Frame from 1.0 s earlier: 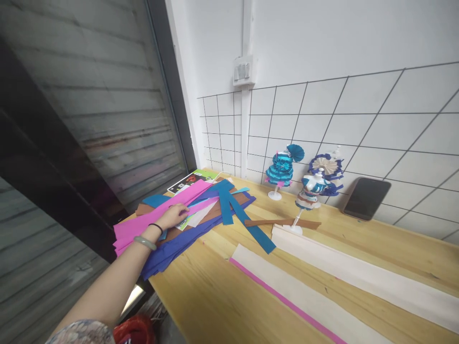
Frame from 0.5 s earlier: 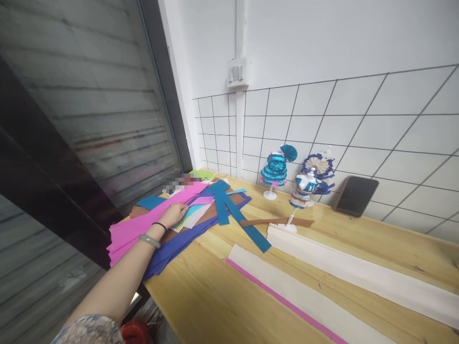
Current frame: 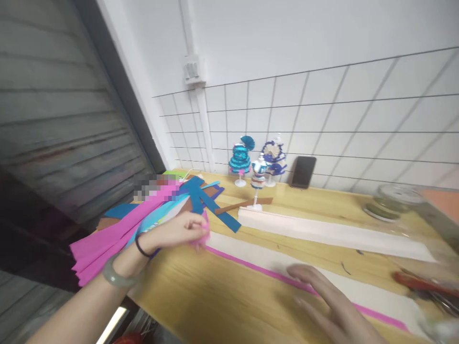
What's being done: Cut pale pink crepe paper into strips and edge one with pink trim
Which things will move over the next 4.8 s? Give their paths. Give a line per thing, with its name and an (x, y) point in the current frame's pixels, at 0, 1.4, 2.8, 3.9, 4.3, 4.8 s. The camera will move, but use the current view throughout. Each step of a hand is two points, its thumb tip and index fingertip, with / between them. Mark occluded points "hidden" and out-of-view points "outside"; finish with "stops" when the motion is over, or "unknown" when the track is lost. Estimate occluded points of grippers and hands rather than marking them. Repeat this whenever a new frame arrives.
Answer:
narrow bright pink crepe strip: (204, 231) (333, 340) (301, 327) (309, 330) (314, 331) (315, 332)
left hand: (208, 232)/(204, 239) (288, 312)/(276, 311) (265, 301)/(266, 307) (252, 300)/(263, 303) (251, 300)/(264, 301) (242, 308)/(262, 299)

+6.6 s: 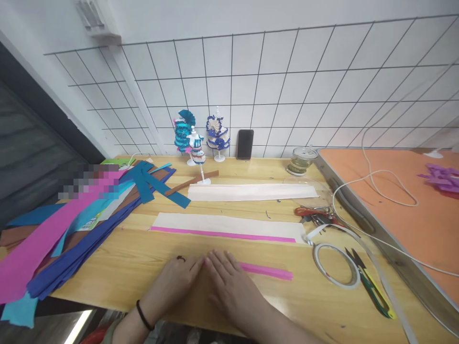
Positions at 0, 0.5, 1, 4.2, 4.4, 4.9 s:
narrow bright pink crepe strip: (247, 268) (236, 265) (243, 274) (287, 270) (283, 264) (338, 287)
pale pink crepe strip with pink trim: (227, 227) (227, 227) (227, 227) (220, 226) stops
long white tape backing strip: (373, 261) (373, 261) (373, 261) (373, 261) (373, 261) (395, 279)
left hand: (189, 270)/(203, 259) (186, 269)/(204, 257) (182, 269)/(204, 257) (159, 218)/(153, 214) (157, 216)/(150, 210) (250, 233)/(252, 234)
right hand: (213, 291)/(207, 261) (241, 301)/(239, 267) (225, 263)/(226, 265) (290, 274)/(288, 282) (282, 267)/(284, 278) (311, 233)/(312, 244)

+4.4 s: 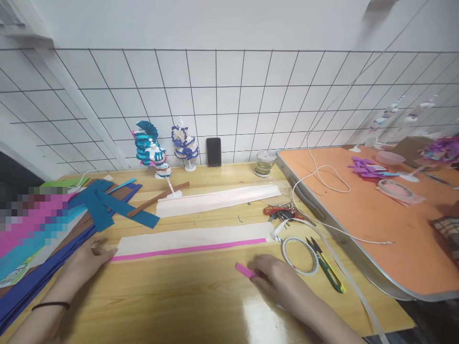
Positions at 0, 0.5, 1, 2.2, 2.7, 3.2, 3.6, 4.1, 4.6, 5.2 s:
narrow bright pink crepe strip: (249, 273) (294, 285) (294, 285) (273, 254) (276, 258) (279, 245) (274, 240) (278, 240) (284, 243) (273, 237)
long white tape backing strip: (336, 260) (336, 264) (348, 273) (325, 241) stops
left hand: (116, 247)/(107, 241) (221, 245)/(225, 245) (246, 251)/(244, 246) (265, 248)/(268, 245) (263, 251)/(265, 256) (264, 245)/(265, 247) (261, 242)/(263, 244) (261, 238)/(264, 240) (274, 250)/(269, 254) (259, 238)/(266, 233)
right hand: (254, 274)/(257, 284) (277, 232)/(280, 242) (297, 235)/(299, 244) (276, 257)/(280, 266) (272, 261)/(275, 269) (280, 245)/(285, 256) (280, 242)/(276, 239) (284, 243)/(283, 248) (283, 246)/(286, 253) (277, 241)/(276, 246)

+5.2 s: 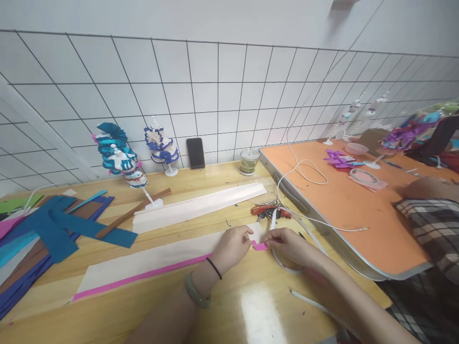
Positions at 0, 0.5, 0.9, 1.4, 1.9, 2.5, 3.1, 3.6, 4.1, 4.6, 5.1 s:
left hand: (249, 242)/(255, 236) (247, 241)/(253, 238) (249, 244)/(255, 240) (249, 244)/(255, 241) (250, 244)/(256, 240) (251, 244)/(256, 240) (253, 245)/(254, 247) (252, 247)/(254, 246) (252, 247)/(254, 246) (251, 248)/(254, 247) (263, 256)/(261, 237)
right hand: (267, 243)/(266, 249) (266, 240)/(269, 245) (265, 240)/(270, 244) (265, 240)/(270, 244) (267, 239)/(270, 243) stops

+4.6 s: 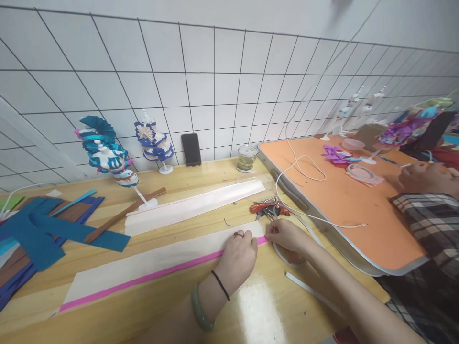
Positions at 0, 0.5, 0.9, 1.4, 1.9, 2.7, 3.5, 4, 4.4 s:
narrow bright pink crepe strip: (263, 240) (265, 241) (264, 240) (264, 240) (265, 240) (285, 234) (284, 220) (284, 217) (283, 216)
pale pink crepe strip with pink trim: (166, 259) (165, 260) (164, 259) (165, 259) (164, 261) (164, 261) (165, 268) (159, 268) (161, 262)
green and yellow thread snips: hidden hidden hidden hidden hidden (323, 264) (313, 247) (312, 250) (292, 263)
left hand: (251, 248)/(254, 246) (263, 256)/(261, 237) (266, 261)/(260, 241) (260, 254)/(255, 245) (260, 253)/(255, 244) (259, 254)/(254, 246) (261, 246)/(254, 248) (275, 240)/(273, 239) (275, 236)/(273, 239)
right hand: (270, 237)/(271, 240) (270, 238)/(270, 239) (266, 237)/(271, 239) (269, 237)/(272, 239) (271, 238)/(271, 239) (289, 227)/(292, 232) (322, 262)/(314, 261) (327, 264)/(314, 248) (293, 268)/(287, 262)

